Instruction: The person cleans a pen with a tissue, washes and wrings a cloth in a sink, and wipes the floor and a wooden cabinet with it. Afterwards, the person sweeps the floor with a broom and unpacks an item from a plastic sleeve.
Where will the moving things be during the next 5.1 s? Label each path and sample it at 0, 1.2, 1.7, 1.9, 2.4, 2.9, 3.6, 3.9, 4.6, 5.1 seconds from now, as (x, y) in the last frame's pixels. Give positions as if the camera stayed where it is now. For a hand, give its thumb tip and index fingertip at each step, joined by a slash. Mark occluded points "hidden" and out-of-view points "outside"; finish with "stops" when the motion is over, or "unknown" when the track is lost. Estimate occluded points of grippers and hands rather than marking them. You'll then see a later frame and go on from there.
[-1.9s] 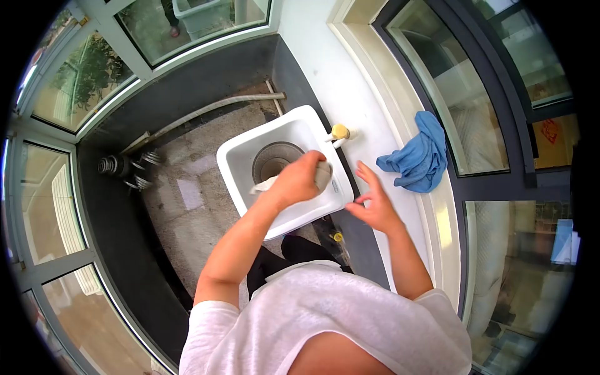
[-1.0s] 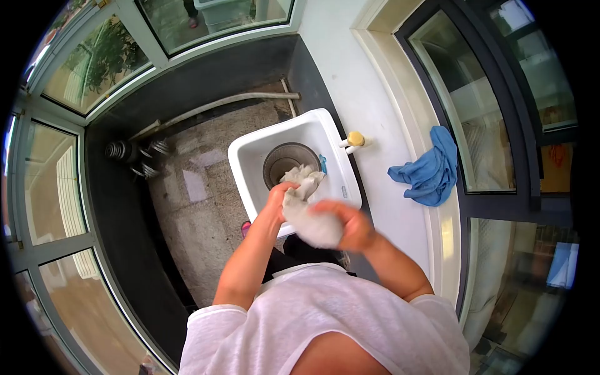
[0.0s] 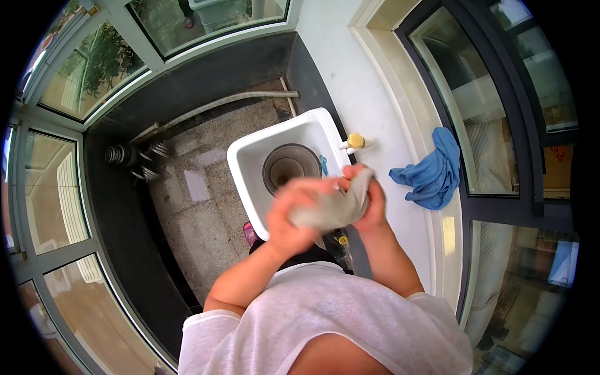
beige-grey cloth: (336, 206) (387, 231) (338, 195) (323, 187) (308, 160) (374, 197) (335, 187) (333, 188) (318, 245) (356, 365)
left hand: (318, 211)/(318, 192) (386, 256)/(385, 243) (365, 241)/(361, 231) (346, 222)/(347, 216) (279, 121)/(278, 122) (400, 255)/(399, 246) (356, 205)/(357, 196) (352, 202)/(355, 192) (335, 216)/(335, 206) (340, 351)/(348, 343)
right hand: (367, 181)/(354, 177) (410, 190)/(400, 185) (324, 182)/(306, 175) (303, 181)/(299, 181) (343, 175)/(332, 145) (376, 158)/(343, 138) (312, 179)/(304, 181) (312, 178)/(305, 181) (327, 256)/(336, 242) outside/(372, 374)

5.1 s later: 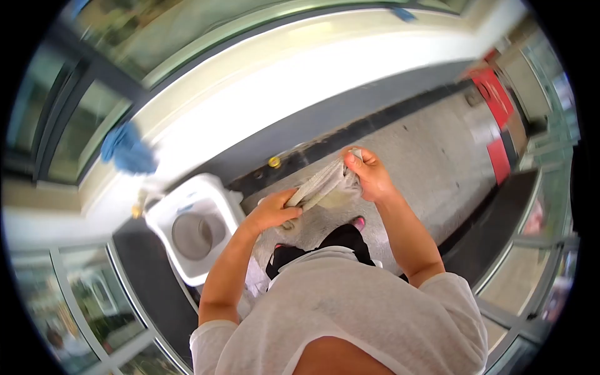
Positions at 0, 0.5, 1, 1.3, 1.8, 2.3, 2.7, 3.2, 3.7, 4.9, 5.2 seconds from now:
beige-grey cloth: (325, 186) (487, 165) (512, 135) (532, 156) (537, 143) (540, 115) (543, 106) (537, 88) (529, 71) (502, 25) (497, 19)
left hand: (300, 213)/(300, 196) (448, 140)/(453, 136) (514, 130)/(514, 138) (531, 167)/(526, 171) (527, 139)/(528, 144) (537, 104)/(537, 107) (537, 100)/(540, 103) (533, 81)/(533, 82) (530, 64)/(532, 68) (502, 24)/(502, 23) (498, 20)/(497, 19)
right hand: (350, 152)/(341, 158) (519, 168)/(512, 168) (519, 158)/(518, 156) (533, 151)/(529, 145) (535, 128)/(535, 125) (539, 110)/(539, 108) (544, 98)/(544, 96) (538, 88)/(538, 87) (530, 76)/(529, 72) (506, 42)/(504, 41) (499, 27)/(496, 28)

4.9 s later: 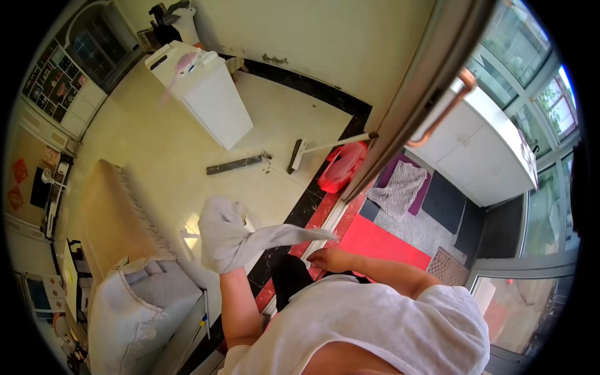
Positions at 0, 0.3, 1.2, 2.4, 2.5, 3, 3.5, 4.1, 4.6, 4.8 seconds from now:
beige-grey cloth: (234, 237) (234, 145) (274, 78) (289, 40) (289, 48) (257, 67) (261, 77) (290, 88) (262, 81) (290, 90)
left hand: (244, 210)/(235, 210) (246, 135)/(248, 130) (265, 68)/(274, 67) (287, 48)/(292, 53) (286, 58)/(290, 60) (253, 68)/(253, 71) (261, 74)/(255, 72) (292, 87)/(293, 84) (262, 80)/(260, 76) (291, 89)/(292, 87)
right hand: (312, 264)/(308, 257) (278, 160)/(280, 157) (292, 87)/(287, 85) (284, 33)/(282, 34) (286, 40)/(284, 43) (310, 33)/(308, 28) (328, 34)/(332, 31) (321, 32)/(327, 30) (319, 33)/(319, 27) (315, 32)/(313, 25)

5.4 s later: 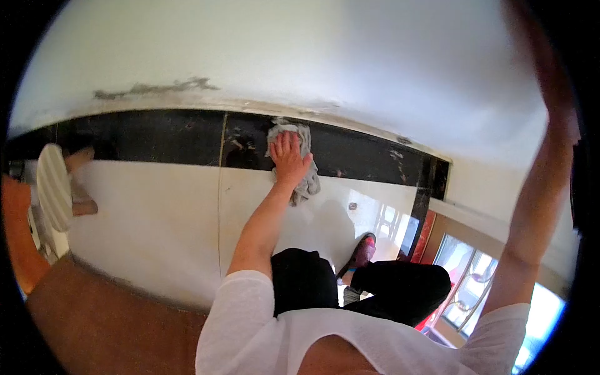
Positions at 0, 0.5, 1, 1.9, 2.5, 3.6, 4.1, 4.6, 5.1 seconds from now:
beige-grey cloth: (293, 157) (306, 150) (368, 151) (417, 217) (373, 189) (357, 197) (385, 203) (379, 197) (225, 204)
left hand: (306, 155)/(293, 135) (192, 232)/(187, 224) (214, 230)/(204, 221) (322, 221)/(318, 209) (315, 248)/(311, 235) (334, 256)/(331, 239) (350, 236)/(350, 219) (390, 203)/(397, 190) (217, 208)/(207, 191)

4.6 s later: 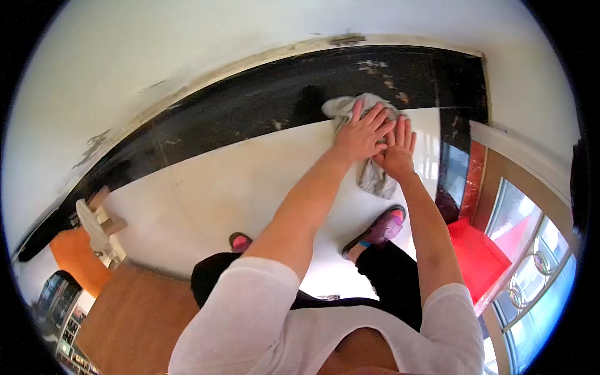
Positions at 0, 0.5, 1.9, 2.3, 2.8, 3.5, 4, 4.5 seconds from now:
beige-grey cloth: (367, 139) (187, 195) (153, 245) (173, 197) (150, 243) (197, 185) (330, 103) (457, 189)
left hand: (386, 145)/(393, 122) (181, 200)/(168, 189) (161, 249)/(157, 255) (183, 200)/(168, 193) (156, 245)/(154, 251) (207, 219)/(211, 205) (182, 233)/(185, 219) (212, 225)/(211, 207)
right hand: (376, 149)/(389, 121) (224, 204)/(214, 181) (256, 201)/(251, 185) (255, 199)/(252, 185) (290, 189)/(290, 169) (222, 221)/(203, 191) (335, 134)/(325, 95) (442, 199)/(463, 183)

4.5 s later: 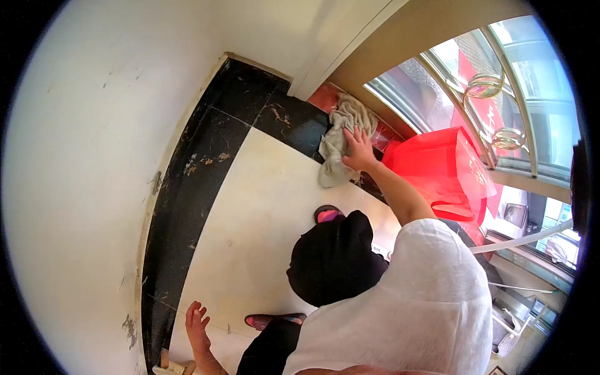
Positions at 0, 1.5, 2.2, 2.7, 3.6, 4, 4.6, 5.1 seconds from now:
beige-grey cloth: (345, 139) (238, 235) (247, 324) (210, 314) (197, 229) (292, 167) (225, 325) (230, 308)
left hand: (195, 310)/(195, 302) (259, 237)/(240, 227) (252, 317)/(240, 319) (206, 307)/(198, 312) (210, 223)/(192, 215) (309, 180)/(309, 160) (234, 323)/(221, 323) (240, 302)/(224, 302)
right hand: (343, 159)/(345, 130) (317, 191)/(305, 184) (297, 187)/(281, 183) (341, 192)/(334, 179) (375, 198)/(369, 189) (395, 198)/(390, 190) (348, 203)/(344, 191) (353, 201)/(349, 191)

